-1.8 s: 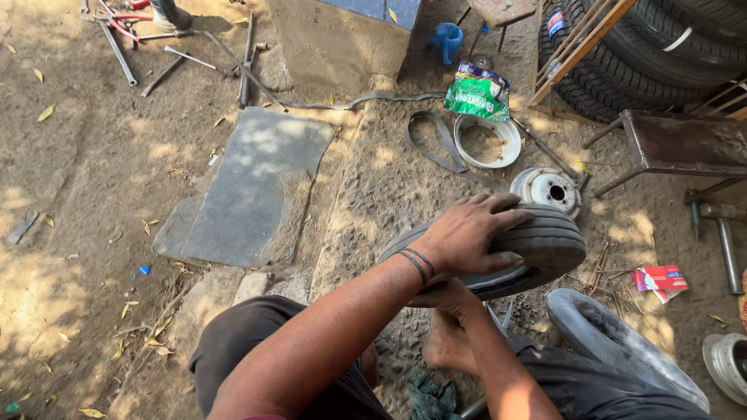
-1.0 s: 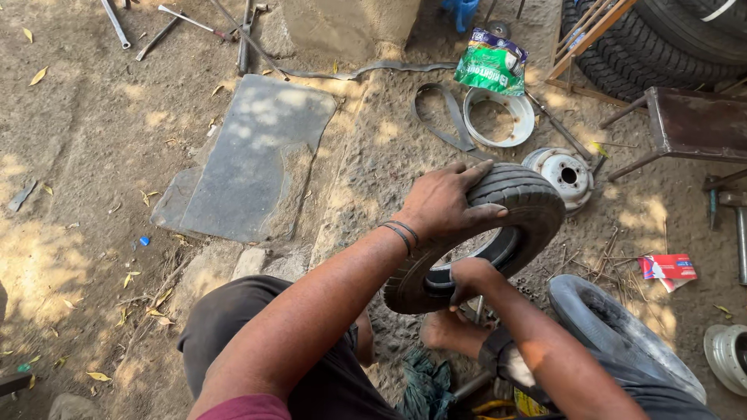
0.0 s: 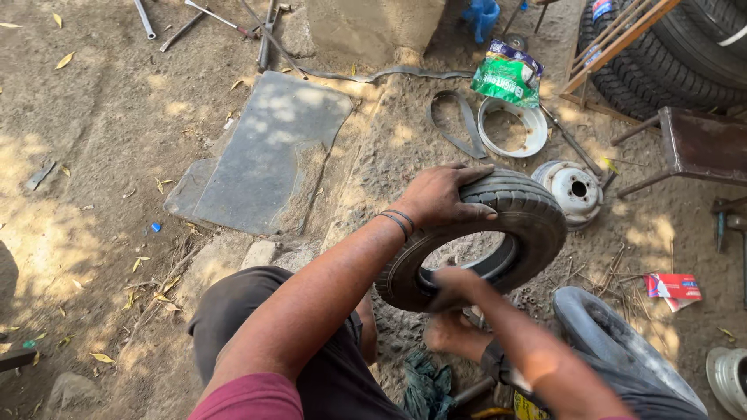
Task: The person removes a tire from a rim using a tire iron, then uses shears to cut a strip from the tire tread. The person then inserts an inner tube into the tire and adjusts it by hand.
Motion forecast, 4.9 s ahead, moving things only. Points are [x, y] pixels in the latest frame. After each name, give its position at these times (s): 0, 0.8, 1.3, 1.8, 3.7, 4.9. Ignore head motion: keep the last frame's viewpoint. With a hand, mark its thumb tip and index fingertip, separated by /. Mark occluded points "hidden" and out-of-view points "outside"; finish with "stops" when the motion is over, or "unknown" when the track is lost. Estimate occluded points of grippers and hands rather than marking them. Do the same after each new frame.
small black rubber tire: [470, 239] [487, 225] [465, 237] [461, 243] [474, 242] [460, 263]
dusty gray inner tube: [624, 348] [624, 348] [624, 348] [624, 348] [624, 348] [527, 243]
left hand: [492, 222]/[493, 164] [515, 221]/[530, 161] [502, 218]/[483, 176] [488, 218]/[468, 173] [428, 159]/[414, 163] unknown
right hand: [438, 314]/[446, 290] [466, 242]/[461, 226] [411, 263]/[410, 244] [398, 270]/[394, 253] [412, 292]/[434, 243] [463, 286]/[482, 275]

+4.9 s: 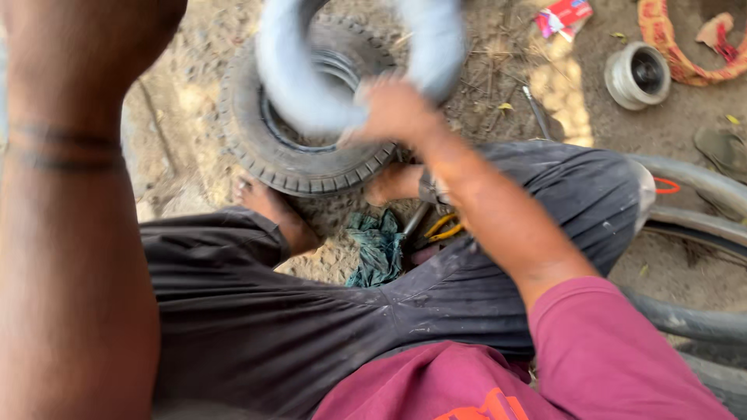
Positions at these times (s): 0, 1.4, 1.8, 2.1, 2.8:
dusty gray inner tube: [360, 44] [268, 84] [294, 76] [290, 61] [300, 114]
right hand: [354, 133]/[372, 106] [333, 37]/[315, 38] outside/[464, 2] [289, 108]/[318, 97] [301, 148]/[333, 142]

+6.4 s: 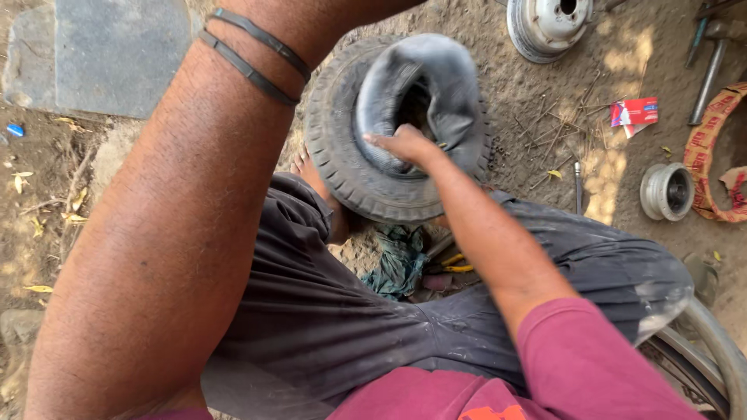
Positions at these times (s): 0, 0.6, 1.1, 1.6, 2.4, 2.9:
dusty gray inner tube: [420, 103] [405, 106] [404, 103] [402, 104] [384, 99] [384, 117]
right hand: [365, 147]/[390, 154] [366, 151]/[381, 142] [359, 152]/[374, 136] [354, 126]/[368, 137] [346, 119]/[368, 122] [360, 164]/[368, 161]

